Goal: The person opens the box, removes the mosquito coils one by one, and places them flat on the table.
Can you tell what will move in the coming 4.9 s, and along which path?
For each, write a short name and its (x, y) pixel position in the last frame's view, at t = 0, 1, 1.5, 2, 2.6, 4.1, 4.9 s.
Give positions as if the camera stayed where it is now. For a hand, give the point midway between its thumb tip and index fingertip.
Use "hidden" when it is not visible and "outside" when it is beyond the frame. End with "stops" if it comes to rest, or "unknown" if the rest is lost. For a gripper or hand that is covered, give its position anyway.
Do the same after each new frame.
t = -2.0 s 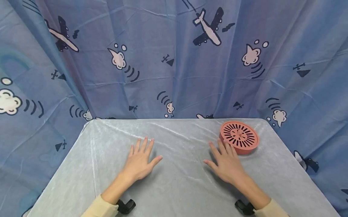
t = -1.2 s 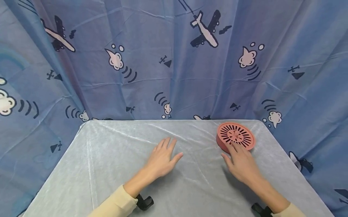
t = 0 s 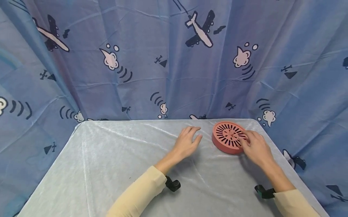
round pink box base: (229, 143) (230, 142) (231, 142) (230, 143) (220, 143) (186, 142) (174, 147)
pink slotted lid: (230, 135) (231, 135) (231, 135) (230, 135) (220, 135) (186, 136) (174, 141)
left hand: (207, 130) (221, 133) (224, 134) (223, 134) (212, 134) (179, 135) (167, 140)
right hand: (246, 134) (248, 132) (248, 133) (247, 133) (238, 132) (205, 133) (193, 139)

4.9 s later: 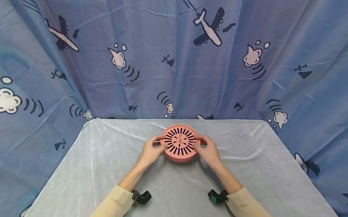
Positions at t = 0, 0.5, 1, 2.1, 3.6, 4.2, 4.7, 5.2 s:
pink slotted lid: (180, 142) (180, 144) (180, 146) (179, 145) (192, 141) (205, 130) (206, 129) (204, 133)
right hand: (199, 140) (198, 143) (199, 144) (186, 139) (197, 134) (211, 124) (212, 123) (209, 126)

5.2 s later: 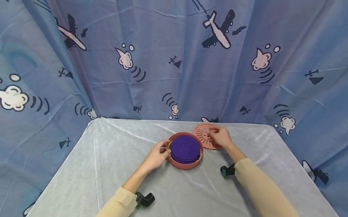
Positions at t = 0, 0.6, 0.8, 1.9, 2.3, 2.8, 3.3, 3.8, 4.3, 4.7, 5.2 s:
purple mosquito coil: (185, 148) (185, 148) (185, 148) (185, 148) (185, 150) (184, 151) (185, 151) (185, 151) (189, 146) (197, 143) (213, 143)
right hand: (214, 129) (217, 128) (214, 128) (188, 137) (188, 139) (187, 141) (189, 139) (188, 140) (194, 135) (202, 131) (218, 131)

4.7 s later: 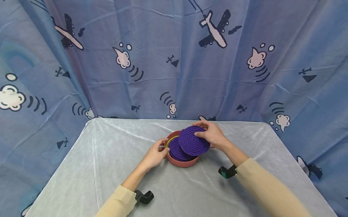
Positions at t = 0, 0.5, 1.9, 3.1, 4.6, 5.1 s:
purple mosquito coil: (195, 140) (210, 141) (238, 146) stops
right hand: (200, 129) (216, 129) (246, 137) (239, 132) (193, 135) (186, 136)

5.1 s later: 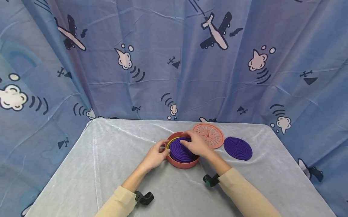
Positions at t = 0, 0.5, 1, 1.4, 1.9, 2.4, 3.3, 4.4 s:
purple mosquito coil: (183, 149) (183, 150) (183, 150) (183, 150) (184, 150) (184, 150) (190, 145) (221, 152)
right hand: (187, 137) (185, 140) (185, 140) (187, 137) (187, 139) (187, 143) (196, 135) (226, 141)

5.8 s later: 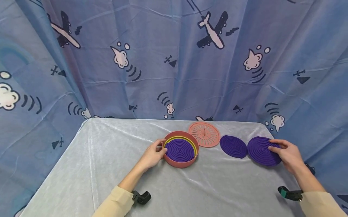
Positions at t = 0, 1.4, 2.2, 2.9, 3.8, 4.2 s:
right hand: (271, 143) (263, 142) (222, 137) (193, 140) (182, 140) (183, 139)

